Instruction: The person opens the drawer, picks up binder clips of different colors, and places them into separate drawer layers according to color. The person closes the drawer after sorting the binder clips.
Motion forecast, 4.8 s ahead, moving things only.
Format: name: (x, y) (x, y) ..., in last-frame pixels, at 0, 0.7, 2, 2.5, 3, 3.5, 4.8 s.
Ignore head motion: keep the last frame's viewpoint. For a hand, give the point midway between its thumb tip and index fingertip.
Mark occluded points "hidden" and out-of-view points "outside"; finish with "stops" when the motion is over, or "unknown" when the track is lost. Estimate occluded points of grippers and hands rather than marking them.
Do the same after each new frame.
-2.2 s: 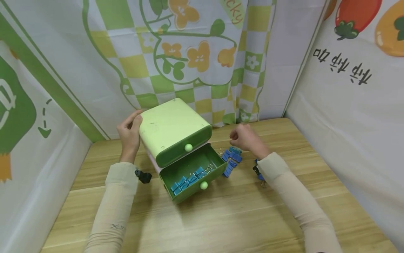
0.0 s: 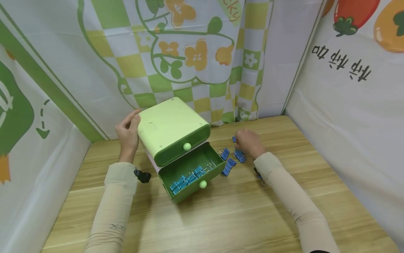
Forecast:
teal binder clip: (239, 153) (234, 146) (226, 139) (213, 148) (205, 157) (208, 161) (208, 161)
blue binder clip: (241, 158) (233, 152) stops
right hand: (233, 146) (231, 142) (224, 133) (211, 141) (201, 148) (200, 147) (202, 191)

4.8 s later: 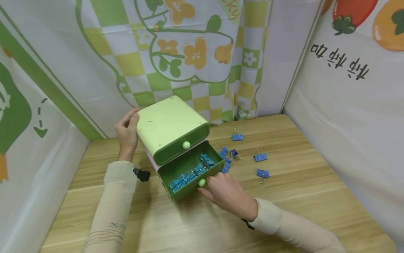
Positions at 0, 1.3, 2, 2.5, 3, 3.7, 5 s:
green middle drawer with round knob: (191, 172) (188, 164) (183, 159) stops
left hand: (134, 111) (134, 111) (134, 111) (126, 112) (133, 129) (150, 146) unknown
right hand: (201, 190) (193, 173) (186, 166) (185, 165) (184, 166) (185, 176) (188, 182)

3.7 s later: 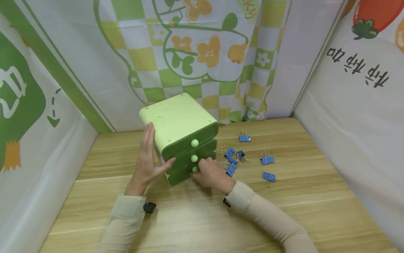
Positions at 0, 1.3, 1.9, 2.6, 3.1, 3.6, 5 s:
green bottom drawer with round knob: (190, 171) (193, 174) (195, 179) stops
blue binder clip: (232, 169) (232, 169) (232, 169) (232, 169) (232, 169) (232, 169) (226, 157)
right hand: (191, 174) (195, 181) (200, 192) (208, 199) (221, 162) (219, 164) (224, 148)

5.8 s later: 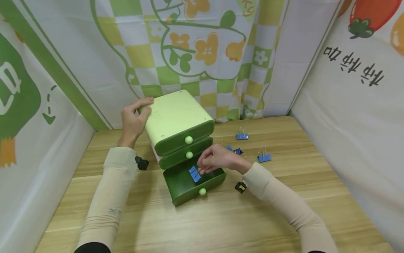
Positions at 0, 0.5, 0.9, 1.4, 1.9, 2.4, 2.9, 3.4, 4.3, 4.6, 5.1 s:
blue binder clip: (195, 174) (184, 186) (179, 189) stops
blue binder clip: (266, 175) (266, 175) (266, 175) (266, 175) (266, 175) (266, 175) (266, 175) (263, 176) (247, 169) (239, 163) (222, 163)
right hand: (194, 164) (182, 178) (178, 181) (186, 172) (210, 167) (237, 164) (261, 170) (256, 173) (243, 164) (237, 159) (222, 159)

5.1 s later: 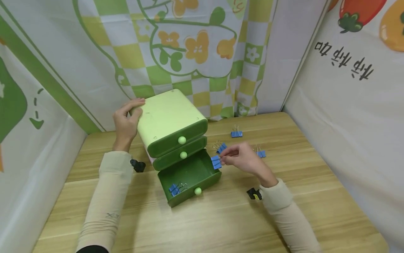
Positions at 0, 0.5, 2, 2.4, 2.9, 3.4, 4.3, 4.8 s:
blue binder clip: (217, 162) (200, 169) (182, 187) stops
blue binder clip: (233, 150) (233, 150) (233, 150) (233, 150) (233, 150) (234, 148) (230, 145) (223, 148)
right hand: (216, 158) (199, 165) (204, 153) (229, 144) (235, 152) (234, 152) (230, 143) (223, 143)

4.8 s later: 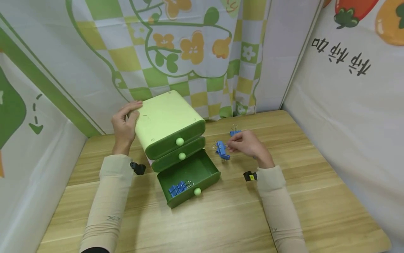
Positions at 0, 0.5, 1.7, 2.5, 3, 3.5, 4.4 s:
blue binder clip: (221, 148) (211, 155) (189, 180) stops
right hand: (221, 143) (212, 149) (188, 173) (203, 155) (219, 149) (222, 155) (223, 151)

